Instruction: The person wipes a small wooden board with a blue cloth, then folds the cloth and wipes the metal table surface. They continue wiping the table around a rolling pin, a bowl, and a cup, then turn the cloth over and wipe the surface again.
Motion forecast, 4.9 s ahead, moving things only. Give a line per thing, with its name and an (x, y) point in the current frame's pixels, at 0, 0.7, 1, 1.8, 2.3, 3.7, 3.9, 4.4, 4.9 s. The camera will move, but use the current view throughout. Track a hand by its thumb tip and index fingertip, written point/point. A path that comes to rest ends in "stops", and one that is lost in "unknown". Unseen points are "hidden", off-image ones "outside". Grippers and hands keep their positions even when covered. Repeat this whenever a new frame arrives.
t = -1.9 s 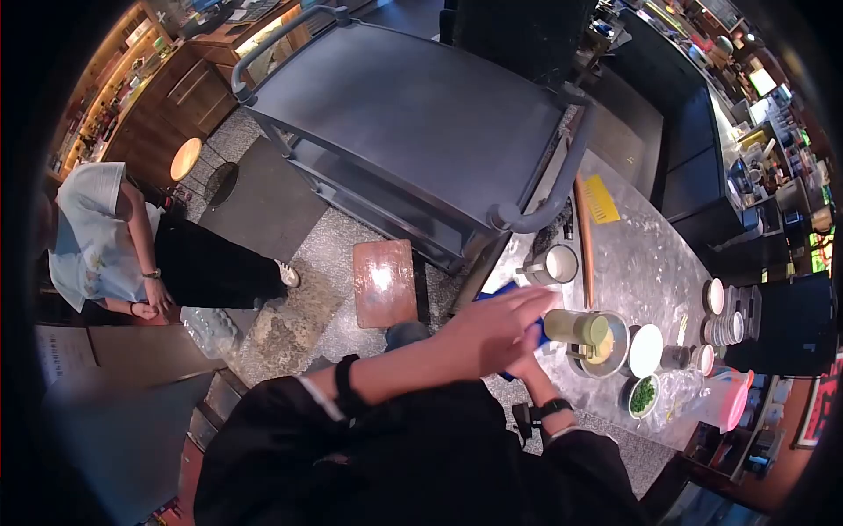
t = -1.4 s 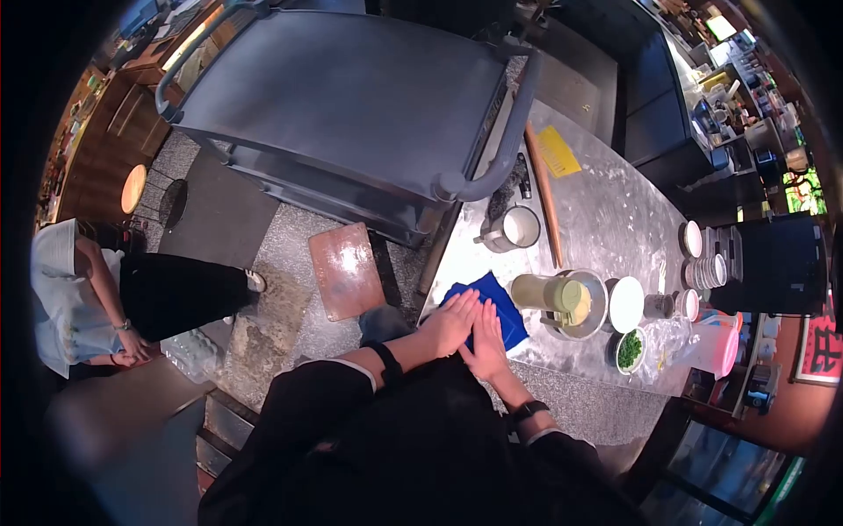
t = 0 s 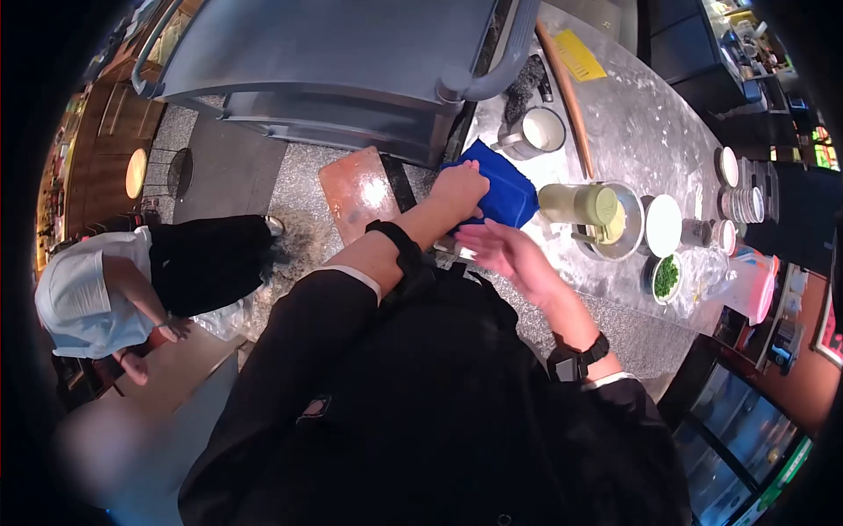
blue cloth: (497, 187) (486, 202) (482, 205) (503, 234) (487, 226) (514, 189) (516, 184) stops
left hand: (474, 216)/(474, 182) (480, 233)/(474, 191) (469, 236)/(473, 189) (476, 262)/(490, 232) (462, 260)/(475, 229) (490, 208)/(515, 188) (494, 204)/(522, 188) (490, 201)/(516, 182) (488, 209)/(515, 187)
right hand: (479, 245)/(464, 228) (487, 223)/(502, 191) (482, 223)/(484, 189) (497, 255)/(499, 231) (478, 249)/(490, 216) (496, 194)/(527, 184) (501, 192)/(531, 183) (499, 192)/(530, 179) (493, 206)/(528, 186)

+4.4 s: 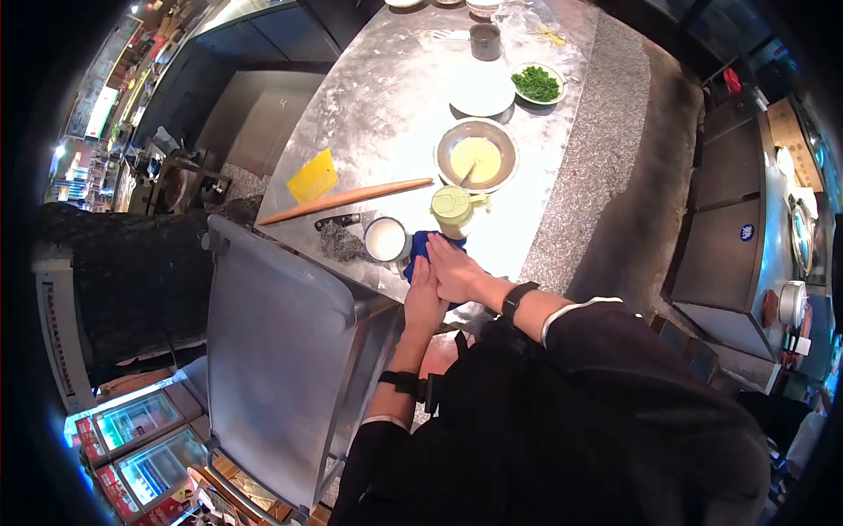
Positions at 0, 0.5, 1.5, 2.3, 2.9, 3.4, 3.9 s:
blue cloth: (435, 256) (433, 257) (437, 259) (436, 262) (451, 282) (457, 276) (435, 277)
left hand: (449, 287)/(433, 260) (456, 290)/(437, 263) (461, 297)/(443, 267) (459, 299)/(439, 268) (461, 315)/(451, 291) (441, 285)/(431, 267) (449, 312)/(432, 292)
right hand: (442, 280)/(431, 246) (453, 287)/(437, 249) (458, 294)/(439, 253) (455, 294)/(439, 253) (472, 306)/(446, 276) (477, 276)/(470, 249) (459, 296)/(437, 276)

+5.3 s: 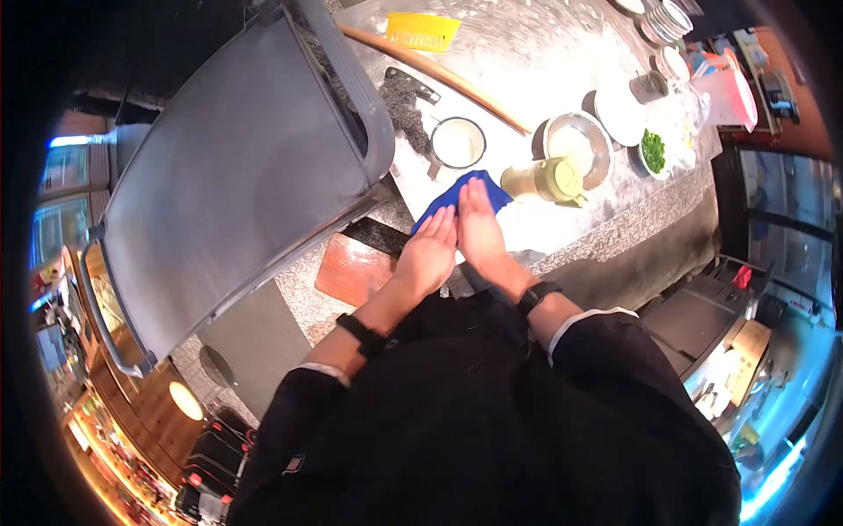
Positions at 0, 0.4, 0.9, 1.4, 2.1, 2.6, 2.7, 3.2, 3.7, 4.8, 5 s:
blue cloth: (460, 201) (458, 193) (448, 224) (454, 210) (459, 186) (467, 198) (472, 182) (475, 180) (477, 181) (528, 233) (467, 228)
left hand: (452, 250)/(452, 218) (457, 236)/(457, 207) (447, 265)/(447, 238) (445, 257)/(450, 230) (453, 228)/(460, 203) (462, 245)/(469, 217) (465, 233)/(470, 207) (469, 234)/(466, 220) (460, 249)/(456, 231) (505, 274)/(521, 247) (449, 280)/(460, 248)
right hand: (462, 216)/(466, 188) (462, 202)/(465, 174) (455, 234)/(457, 206) (451, 224)/(456, 195) (461, 194)/(468, 168) (456, 206)/(467, 187) (461, 194)/(470, 175) (458, 196)/(466, 178) (461, 198)/(470, 179) (516, 239)/(529, 221) (450, 243)/(463, 217)

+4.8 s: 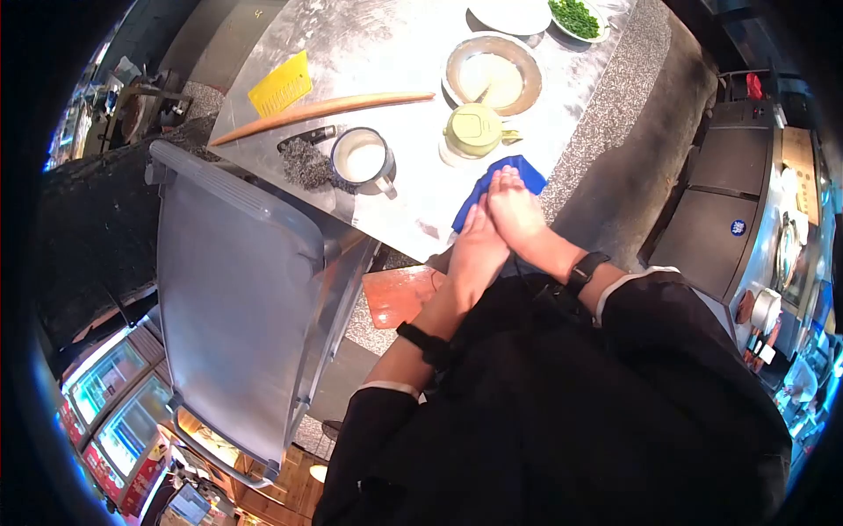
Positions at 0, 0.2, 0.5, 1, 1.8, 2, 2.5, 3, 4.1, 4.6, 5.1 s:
blue cloth: (501, 188) (441, 222) (484, 190) (457, 194) (491, 182) (478, 188) (490, 180) (420, 213) (484, 184) (460, 211) (442, 206)
left hand: (502, 242)/(501, 206) (452, 280)/(445, 244) (481, 242)/(483, 209) (470, 239)/(464, 197) (497, 230)/(496, 185) (487, 238)/(484, 193) (499, 231)/(498, 191) (432, 267)/(422, 240) (485, 241)/(483, 202) (471, 248)/(463, 224) (446, 215)/(440, 218)
right hand: (494, 201)/(496, 175) (435, 244)/(431, 213) (479, 200)/(484, 180) (453, 208)/(456, 193) (488, 189)/(494, 178) (470, 204)/(476, 189) (480, 200)/(480, 184) (406, 233)/(411, 209) (495, 200)/(492, 183) (460, 216)/(470, 210) (453, 196)/(458, 197)

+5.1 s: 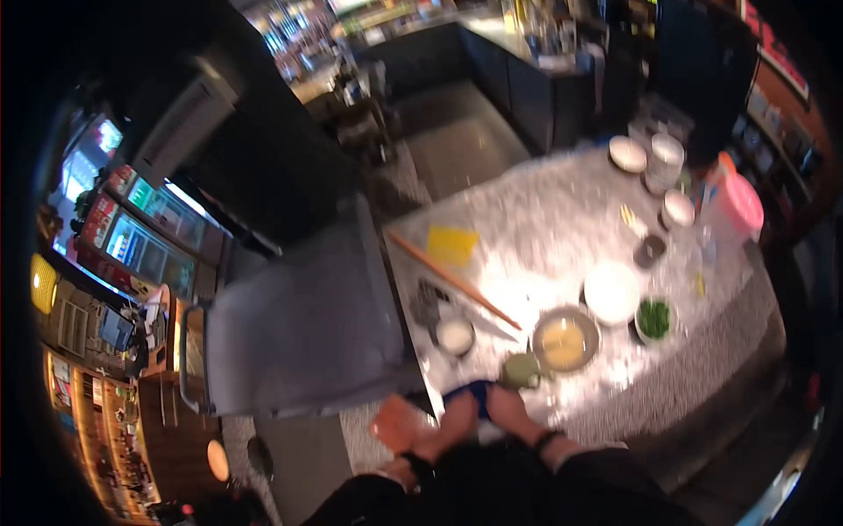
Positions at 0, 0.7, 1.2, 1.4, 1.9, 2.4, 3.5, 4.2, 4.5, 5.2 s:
blue cloth: (477, 396) (485, 403) (476, 413) (505, 412) (506, 415) (507, 414) (453, 395) (450, 393) (486, 397) (462, 391)
left hand: (475, 402)/(469, 402) (484, 401)/(478, 408) (475, 414)/(469, 416) (497, 408)/(492, 410) (494, 411)/(490, 411) (497, 407)/(490, 409) (451, 398)/(447, 400) (446, 398)/(444, 398) (481, 401)/(475, 399) (458, 401)/(455, 398)
right hand: (487, 395)/(489, 398) (492, 397)/(497, 405) (487, 404)/(487, 416) (509, 403)/(506, 418) (508, 407)/(506, 421) (509, 405)/(506, 418) (461, 391)/(460, 404) (456, 385)/(456, 398) (493, 392)/(490, 403) (470, 387)/(468, 400)

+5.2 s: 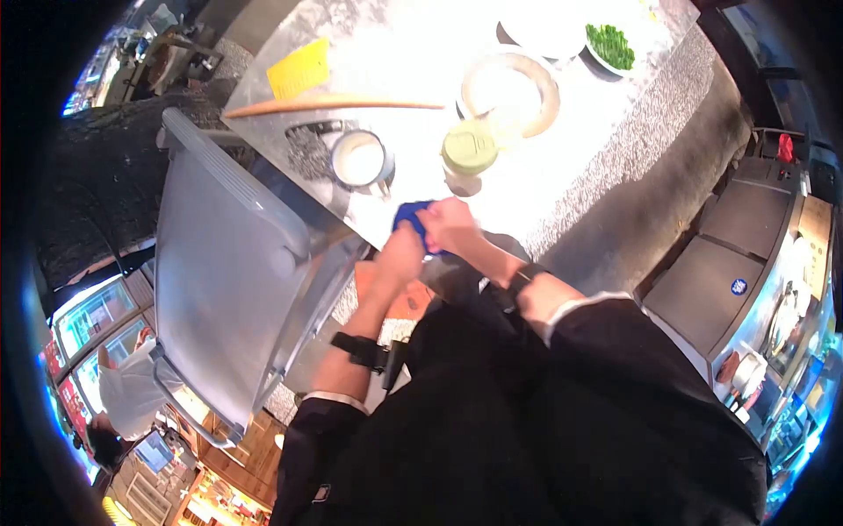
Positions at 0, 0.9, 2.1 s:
blue cloth: (415, 222) (421, 246) (483, 223)
oil bottle with green lid: (468, 154) (468, 154) (433, 162)
left hand: (418, 237)/(414, 235) (424, 270)/(421, 263) (472, 233)/(466, 237)
right hand: (421, 212)/(429, 229) (413, 238)/(431, 247) (454, 196)/(476, 188)

